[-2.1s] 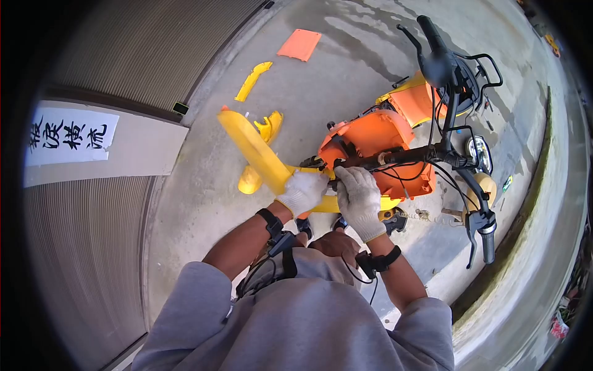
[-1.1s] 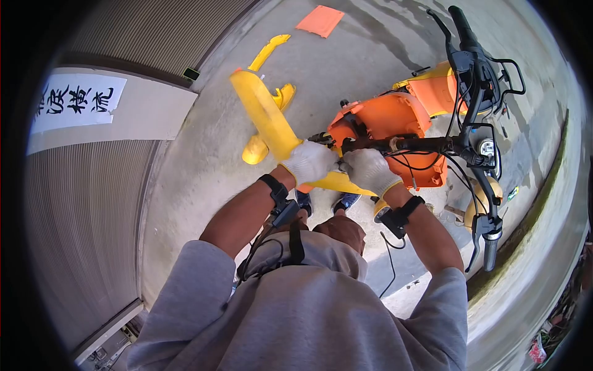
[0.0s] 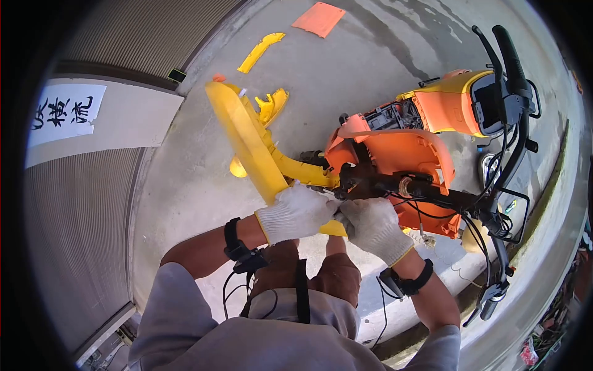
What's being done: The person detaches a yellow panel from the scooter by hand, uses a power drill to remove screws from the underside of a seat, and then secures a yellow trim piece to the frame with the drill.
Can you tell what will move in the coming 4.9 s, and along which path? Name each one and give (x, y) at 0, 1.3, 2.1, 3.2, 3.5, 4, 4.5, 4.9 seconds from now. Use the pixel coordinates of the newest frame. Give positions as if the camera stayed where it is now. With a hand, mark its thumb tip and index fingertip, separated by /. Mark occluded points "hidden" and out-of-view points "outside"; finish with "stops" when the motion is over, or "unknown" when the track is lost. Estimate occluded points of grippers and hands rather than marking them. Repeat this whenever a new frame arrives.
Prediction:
large yellow front fairing panel: (255, 153) (240, 152) (194, 259) (219, 264) (244, 244) stops
left hand: (318, 218)/(322, 210) (234, 202)/(231, 180) (186, 279)/(189, 276) (185, 259)/(187, 256) (174, 216)/(177, 213) (156, 149)/(160, 145) (156, 84)/(161, 86) (177, 57)/(182, 60)
right hand: (341, 216)/(349, 214) (268, 221)/(270, 213) (228, 228)/(228, 224) (296, 237)/(301, 239) (306, 224)/(305, 223) (316, 254)/(313, 253) (286, 227)/(279, 222) (238, 237)/(235, 232)

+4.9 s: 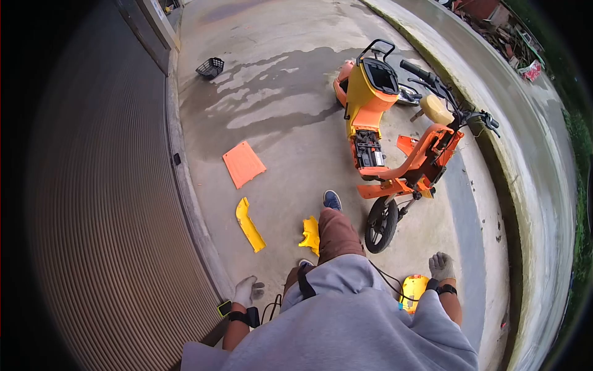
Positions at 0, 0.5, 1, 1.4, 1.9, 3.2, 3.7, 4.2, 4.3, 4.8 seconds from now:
long narrow yellow trim strip: (247, 225) (247, 225) (247, 225) (247, 225) (247, 225) (305, 192) (334, 189) (343, 192) (344, 191) (348, 184)
left hand: (254, 279)/(255, 278) (252, 168)/(253, 172) (287, 114)/(287, 118) (282, 100)/(280, 103) (314, 140)/(310, 139) (315, 161)/(320, 162) (333, 158)/(337, 159) (341, 162)/(344, 162) (340, 161)/(344, 161) (341, 157)/(349, 157)
right hand: (442, 251)/(440, 251) (400, 216)/(396, 215) (386, 225)/(382, 226) (250, 269)/(251, 267) (229, 221)/(227, 220) (310, 183)/(312, 183) (342, 197)/(347, 208) (351, 195)/(358, 206) stops

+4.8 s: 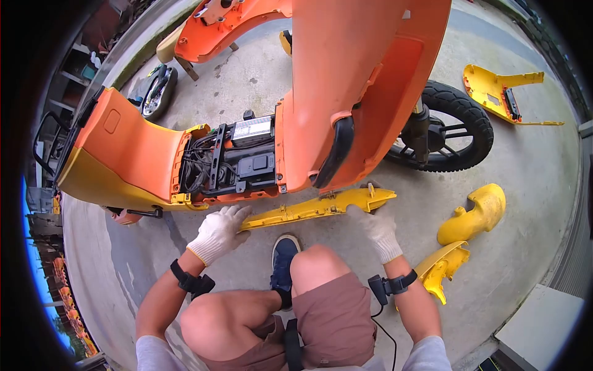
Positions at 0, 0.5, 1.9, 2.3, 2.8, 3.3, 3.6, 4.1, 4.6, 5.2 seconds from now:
long narrow yellow trim strip: (313, 208) (308, 205) (308, 198) (309, 197) (306, 196) (306, 197) (305, 197) (300, 197) (294, 199) (289, 202)
left hand: (246, 235)/(246, 213) (313, 231)/(321, 197) (328, 197)/(330, 182) (331, 200)/(330, 187) (366, 190)/(359, 169) (367, 187)/(363, 172) (369, 188)/(359, 170) (368, 186)/(353, 173) (353, 190)/(345, 170) (341, 195)/(337, 172)
right hand: (349, 208)/(368, 184) (343, 200)/(362, 179) (344, 198)/(358, 171) (351, 193)/(360, 173) (362, 186)/(366, 162) (359, 181)/(367, 163) (361, 184)/(372, 158) (360, 173)/(365, 161) (356, 194)/(363, 161) (343, 199)/(351, 163)

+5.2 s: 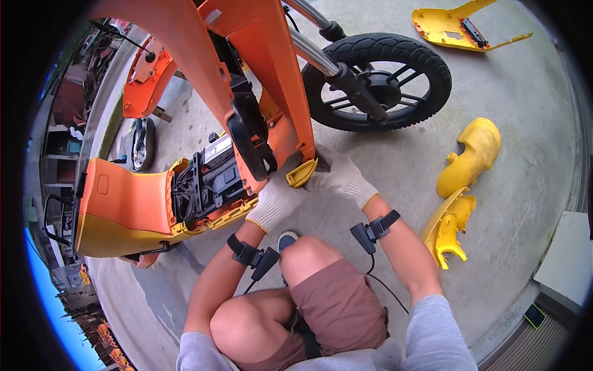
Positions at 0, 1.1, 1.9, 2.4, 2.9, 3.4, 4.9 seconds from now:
long narrow yellow trim strip: (258, 201) (273, 209) (257, 213) (258, 205) (255, 203) (246, 207) (237, 204)
left hand: (307, 180)/(298, 160) (316, 192)/(301, 184) (302, 193)/(294, 188) (304, 180)/(289, 165) (257, 241)/(249, 229) (198, 219)/(209, 221) (209, 223)/(178, 208)
right hand: (307, 183)/(308, 147) (301, 137)/(317, 129) (286, 140)/(298, 126) (291, 137)/(305, 123) (297, 135)/(305, 126) (281, 150)/(291, 130) (280, 168)/(289, 152)

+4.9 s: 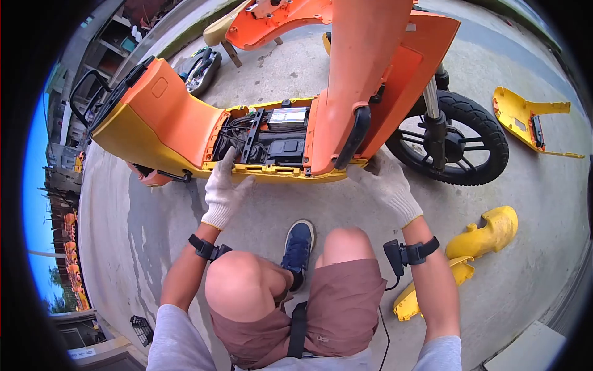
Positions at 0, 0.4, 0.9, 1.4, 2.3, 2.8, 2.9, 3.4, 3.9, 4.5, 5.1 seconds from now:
left hand: (250, 178)/(227, 149) (328, 185)/(318, 134) (330, 184)/(319, 139) (287, 182)/(287, 139) (227, 182)/(223, 152) (231, 184)/(226, 153) (243, 180)/(242, 148) (332, 187)/(329, 126) (352, 183)/(336, 130) (354, 175)/(338, 122) (260, 187)/(260, 149)
right hand: (352, 166)/(360, 156) (349, 164)/(358, 155) (343, 163)/(359, 158) (347, 162)/(358, 157) (343, 163)/(355, 159) (347, 164)/(357, 161) (347, 165)/(360, 159) (353, 175)/(358, 157) (367, 147)/(375, 134) (372, 144)/(376, 139) (358, 138)/(368, 141)

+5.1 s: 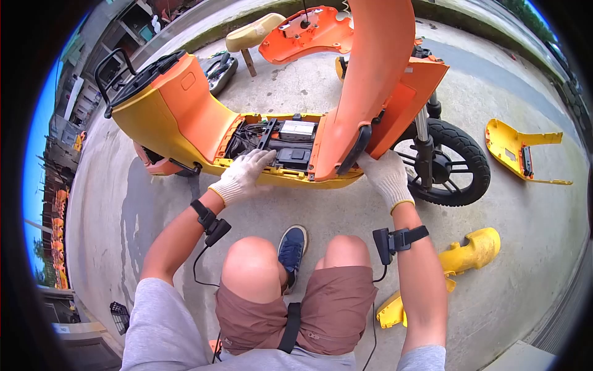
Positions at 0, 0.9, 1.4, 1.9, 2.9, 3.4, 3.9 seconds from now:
long narrow yellow trim strip: (292, 180) (258, 173) (258, 173) (258, 173) (258, 173) hidden hidden
left hand: (267, 185)/(273, 152) (234, 170)/(233, 154) (172, 304)/(177, 293) (123, 250)/(128, 255) (264, 206)/(268, 206) (514, 117)/(494, 132) (506, 154)/(488, 162)
right hand: (358, 151)/(366, 155) (413, 145)/(405, 146) (342, 215)/(359, 228) outside unknown

